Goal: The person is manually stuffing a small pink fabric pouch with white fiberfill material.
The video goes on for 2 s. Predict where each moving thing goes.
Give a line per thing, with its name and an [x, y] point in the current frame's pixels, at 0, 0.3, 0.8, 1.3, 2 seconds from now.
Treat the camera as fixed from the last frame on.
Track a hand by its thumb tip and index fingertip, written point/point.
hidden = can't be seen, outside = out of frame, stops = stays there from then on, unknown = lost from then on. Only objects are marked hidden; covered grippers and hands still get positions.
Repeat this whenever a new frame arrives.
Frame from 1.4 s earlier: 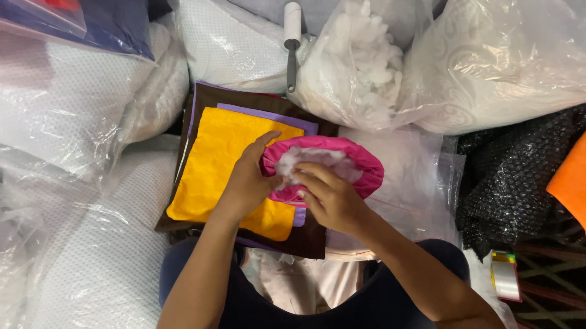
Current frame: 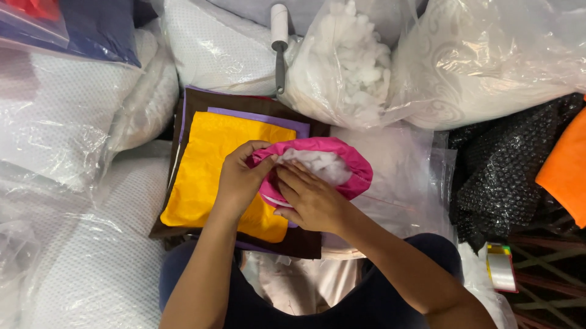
handful of white fiberfill: hidden hidden hidden [362, 87] [374, 57]
left hand: [276, 157]/[274, 144] [270, 153]/[268, 145] [263, 148]/[261, 141] [272, 152]/[270, 144] [273, 153]/[271, 144]
right hand: [272, 210]/[274, 182] [289, 204]/[291, 175] [332, 190]/[329, 190] [364, 100]/[364, 82] [399, 45]/[395, 35]

